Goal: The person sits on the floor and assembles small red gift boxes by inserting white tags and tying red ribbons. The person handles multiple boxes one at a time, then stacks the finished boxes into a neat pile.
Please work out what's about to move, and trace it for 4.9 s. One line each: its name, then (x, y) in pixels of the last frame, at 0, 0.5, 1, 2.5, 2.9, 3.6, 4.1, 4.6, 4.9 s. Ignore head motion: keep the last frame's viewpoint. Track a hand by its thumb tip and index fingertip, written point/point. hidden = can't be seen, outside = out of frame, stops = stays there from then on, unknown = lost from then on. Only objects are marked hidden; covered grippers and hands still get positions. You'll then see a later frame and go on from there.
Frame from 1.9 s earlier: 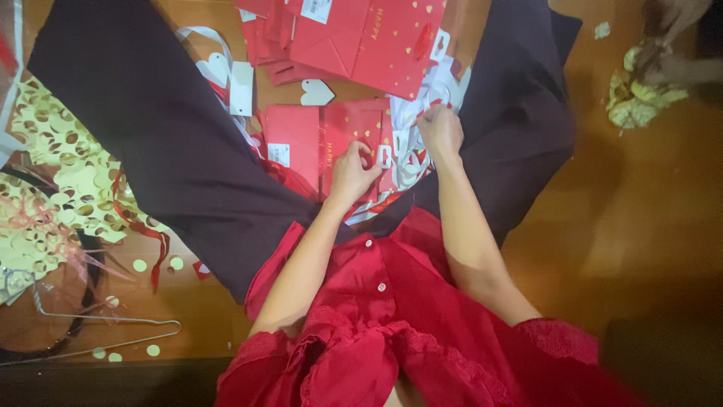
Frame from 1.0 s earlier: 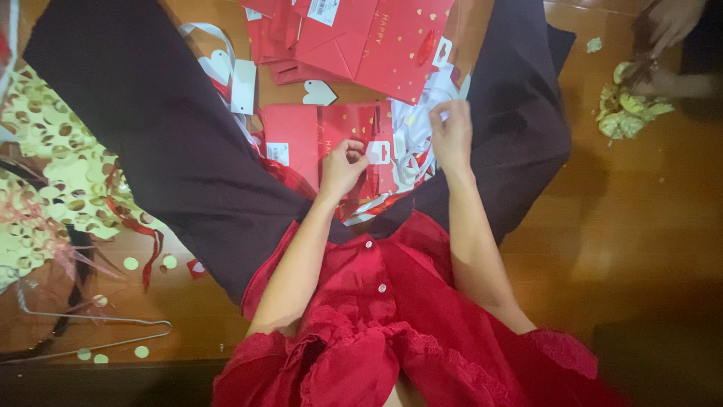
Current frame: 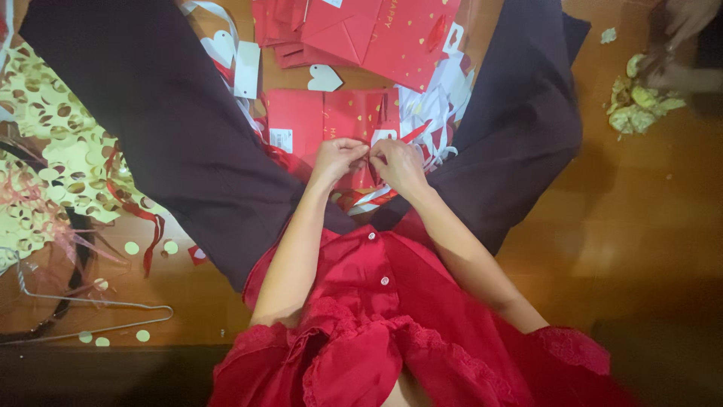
red ribbon: (411, 136) (411, 137) (349, 136) hidden hidden (373, 117) (371, 121) (354, 150) (394, 123)
left hand: (367, 145)/(367, 147) (365, 158)/(365, 157) (303, 114)/(302, 115) (374, 102)/(363, 108) (363, 108)/(362, 106) (365, 117)/(363, 114) (364, 127)/(362, 117) (344, 102)/(352, 113) (349, 116)/(352, 112)
right hand: (373, 160)/(377, 156) (374, 149)/(383, 153) (383, 144)/(393, 147) (369, 154)/(380, 129) (383, 131)/(391, 114) (374, 129)/(379, 123) (376, 128)/(375, 117) (387, 121)/(386, 117) (420, 108)/(417, 105)

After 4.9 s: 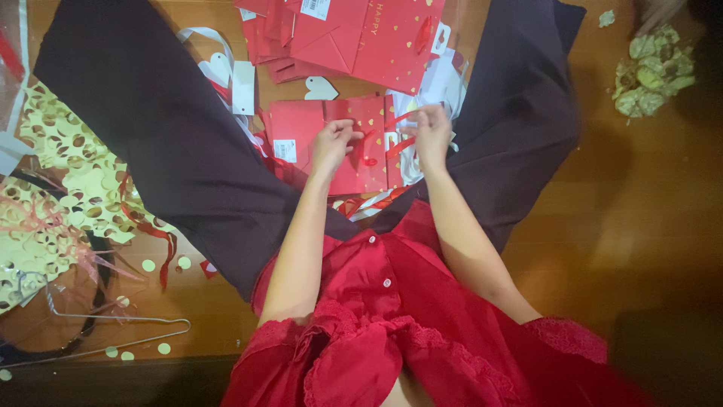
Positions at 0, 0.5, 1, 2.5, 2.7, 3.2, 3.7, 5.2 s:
red gift bag with gold hearts: (330, 146) (330, 146) (329, 145) (325, 138) (333, 134) (343, 129) (367, 54) (356, 34)
red gift bag with gold hearts: hidden hidden hidden hidden hidden (277, 137) (277, 137) (325, 147)
red ribbon: (395, 124) (413, 113) (392, 124) (359, 118) (367, 107) (390, 73) (422, 26) hidden
left hand: (351, 121)/(354, 117) (360, 143)/(361, 128) (371, 160)/(365, 154) (357, 138)/(348, 137) (370, 145)/(359, 120) (363, 139)/(347, 111) (336, 122)/(331, 112) (380, 166)/(363, 126)
right hand: (420, 107)/(417, 105) (448, 102)/(448, 99) (413, 110)/(410, 108) (378, 151)/(369, 141) (375, 142)/(364, 118) (390, 148)/(416, 84) (425, 85)/(452, 24) (396, 188)/(395, 187)

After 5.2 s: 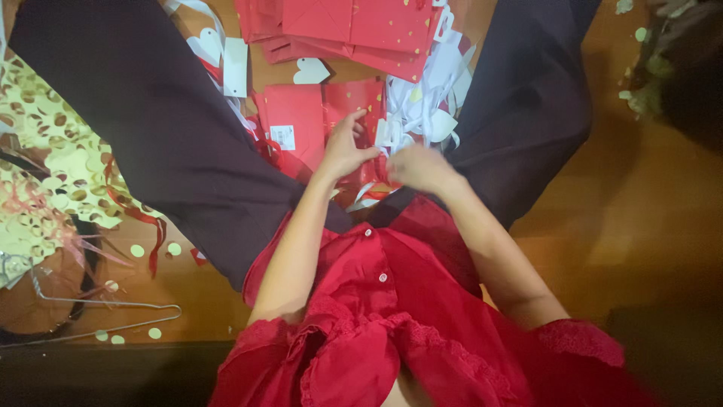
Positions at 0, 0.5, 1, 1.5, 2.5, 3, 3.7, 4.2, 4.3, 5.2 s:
red ribbon: hidden (395, 122) (385, 112) (435, 86) (416, 113) stops
left hand: (379, 153)/(363, 110) (373, 148)/(366, 124) (370, 148)/(363, 144) (375, 147)/(367, 142) (365, 150)/(362, 147) (363, 149)/(362, 146) (364, 149)/(363, 149) (365, 150)/(364, 147) (368, 149)/(367, 146) (366, 139)/(364, 136)
right hand: (394, 176)/(393, 175) (431, 109)/(425, 83) (390, 150)/(383, 143) (424, 117)/(428, 113) (384, 134)/(380, 126) (378, 143)/(382, 138) (378, 139)/(384, 136) (374, 144)/(381, 141) (375, 145)/(380, 141) (370, 140)/(380, 117)

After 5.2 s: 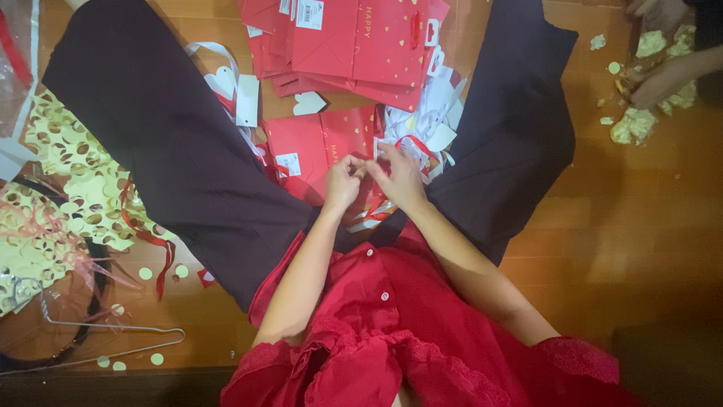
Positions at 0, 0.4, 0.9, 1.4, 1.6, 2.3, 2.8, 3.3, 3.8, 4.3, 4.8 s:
red ribbon: (411, 144) (367, 158) (349, 143) (347, 133) (347, 132) (352, 170) (363, 152) (373, 135) (372, 147) (370, 151) (364, 157)
left hand: (366, 165)/(364, 163) (356, 154)/(355, 155) (308, 129)/(308, 129) (302, 107)/(301, 110) (301, 106)/(301, 110) (348, 108)/(346, 111) (366, 138)/(364, 136) (367, 140)/(365, 137) (367, 139)/(364, 138) (373, 137)/(369, 137) (363, 127)/(367, 132)
right hand: (371, 166)/(379, 145) (384, 157)/(390, 151) (387, 156)/(392, 149) (393, 155)/(403, 131) (388, 159)/(386, 147) (397, 150)/(393, 136) (385, 143)/(384, 132) (385, 146)/(378, 131) (390, 135)/(373, 131) (384, 142)/(376, 127) (393, 128)/(394, 124)

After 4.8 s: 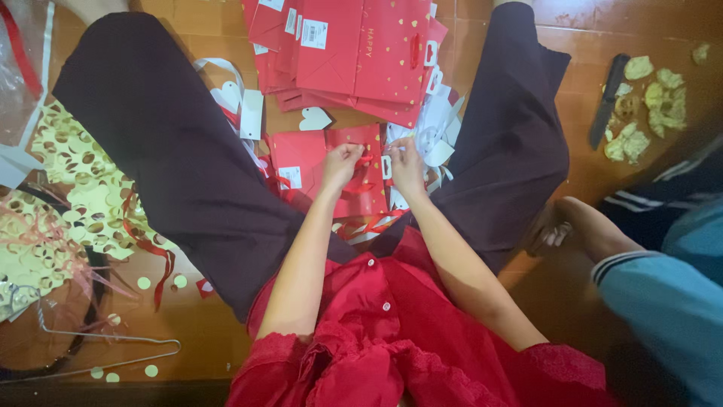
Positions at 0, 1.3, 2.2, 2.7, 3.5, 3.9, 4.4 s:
red gift bag with gold hearts: (327, 172) (328, 173) (323, 168) (322, 166) (323, 169) (325, 170) (371, 96)
red ribbon: (364, 170) (412, 135) hidden hidden hidden hidden (425, 107)
left hand: (363, 140)/(367, 145) (392, 176)/(366, 164) (377, 174)/(365, 141) (367, 171)/(356, 140) (379, 170)/(364, 141) (332, 151)/(335, 142) (327, 156)/(328, 147)
right hand: (392, 142)/(393, 138) (444, 130)/(440, 126) (374, 172)/(366, 160) (409, 146)/(403, 144) (382, 172)/(383, 159) (383, 178)/(384, 168) (444, 121)/(455, 107)

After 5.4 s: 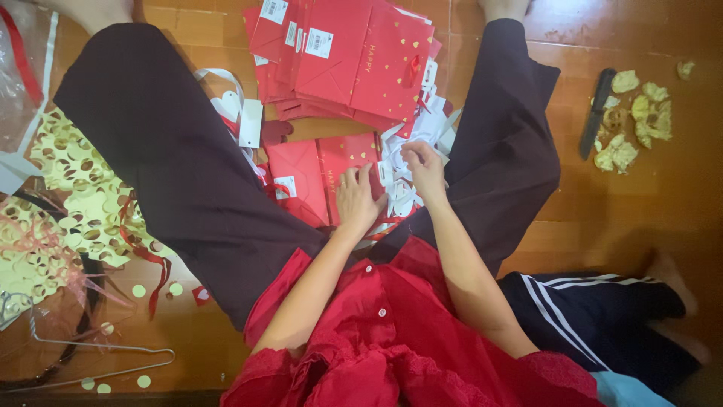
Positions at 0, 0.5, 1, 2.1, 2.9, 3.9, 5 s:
red ribbon: hidden hidden (385, 202) (425, 157) (372, 170) (379, 166) (402, 181)
left hand: (386, 197)/(368, 164) (373, 191)/(359, 163) (362, 182)/(349, 161) (362, 182)/(349, 162) (355, 152)/(363, 149) (372, 163)/(365, 165) (373, 189)/(353, 163)
right hand: (408, 151)/(402, 146) (390, 210)/(385, 204) (402, 189)/(405, 184) (428, 153)/(427, 145) (387, 185)/(380, 179) (395, 170)/(393, 158) (424, 146)/(415, 140)

